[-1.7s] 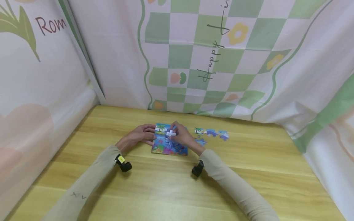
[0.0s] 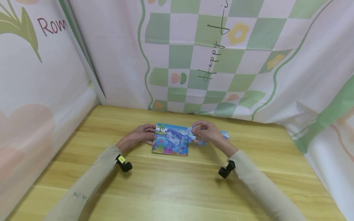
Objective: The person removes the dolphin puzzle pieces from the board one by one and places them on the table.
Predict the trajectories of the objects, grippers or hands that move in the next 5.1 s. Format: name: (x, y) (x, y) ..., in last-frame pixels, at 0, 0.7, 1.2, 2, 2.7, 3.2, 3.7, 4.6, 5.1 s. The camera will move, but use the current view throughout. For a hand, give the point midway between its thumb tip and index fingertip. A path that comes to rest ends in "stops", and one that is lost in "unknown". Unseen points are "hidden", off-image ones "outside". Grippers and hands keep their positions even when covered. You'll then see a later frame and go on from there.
blue dolphin-body puzzle piece: (190, 136) (214, 142) stops
right hand: (199, 130) (222, 135) (222, 139) (223, 141) (222, 141) (222, 135) (210, 130) (186, 139) (186, 140)

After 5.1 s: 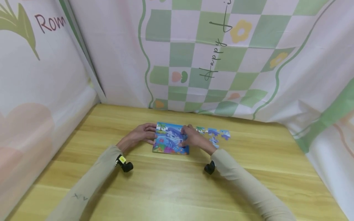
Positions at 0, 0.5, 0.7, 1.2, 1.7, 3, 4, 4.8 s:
blue dolphin-tail puzzle piece: (183, 138) (183, 138) (182, 138) (182, 138) (180, 134) (217, 136) (229, 145) (227, 146)
right hand: (187, 139) (188, 143) (189, 143) (189, 142) (188, 136) (226, 136) (241, 143) (238, 144)

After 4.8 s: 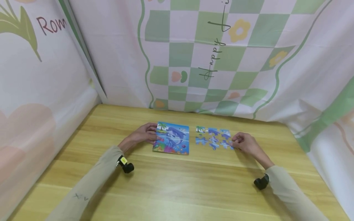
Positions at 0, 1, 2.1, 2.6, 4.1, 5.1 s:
green coral corner puzzle piece: (159, 147) (159, 147) (159, 147) (159, 147) (164, 143) (203, 151)
right hand: (238, 143) (228, 136) (170, 139) (167, 144) (176, 136) (213, 145)

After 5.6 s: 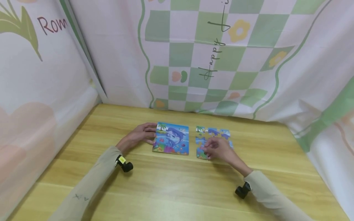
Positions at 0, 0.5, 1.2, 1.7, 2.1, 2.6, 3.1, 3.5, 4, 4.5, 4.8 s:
right hand: (211, 149) (211, 148) (209, 149) (198, 142) (186, 143) (176, 145) (176, 145) (176, 146) (177, 144) (179, 141) (184, 141)

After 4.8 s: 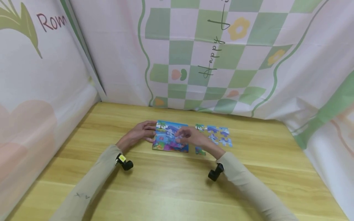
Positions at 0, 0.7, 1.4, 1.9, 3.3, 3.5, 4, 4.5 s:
pink coral edge puzzle piece: (176, 144) (192, 142) (213, 147) (216, 152) stops
right hand: (184, 139) (204, 139) (224, 145) (227, 151) (221, 141) (216, 138) (203, 131) (188, 139)

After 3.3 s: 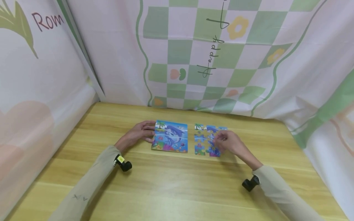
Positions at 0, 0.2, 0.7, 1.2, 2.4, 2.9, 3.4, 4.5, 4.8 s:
blue corner puzzle piece: (181, 147) (181, 147) (181, 147) (181, 147) (181, 147) (180, 146) (180, 143) (205, 136) (219, 142)
right hand: (220, 141) (215, 138) (202, 131) (187, 139) (184, 145) (183, 144) (184, 140) (213, 133) (227, 137)

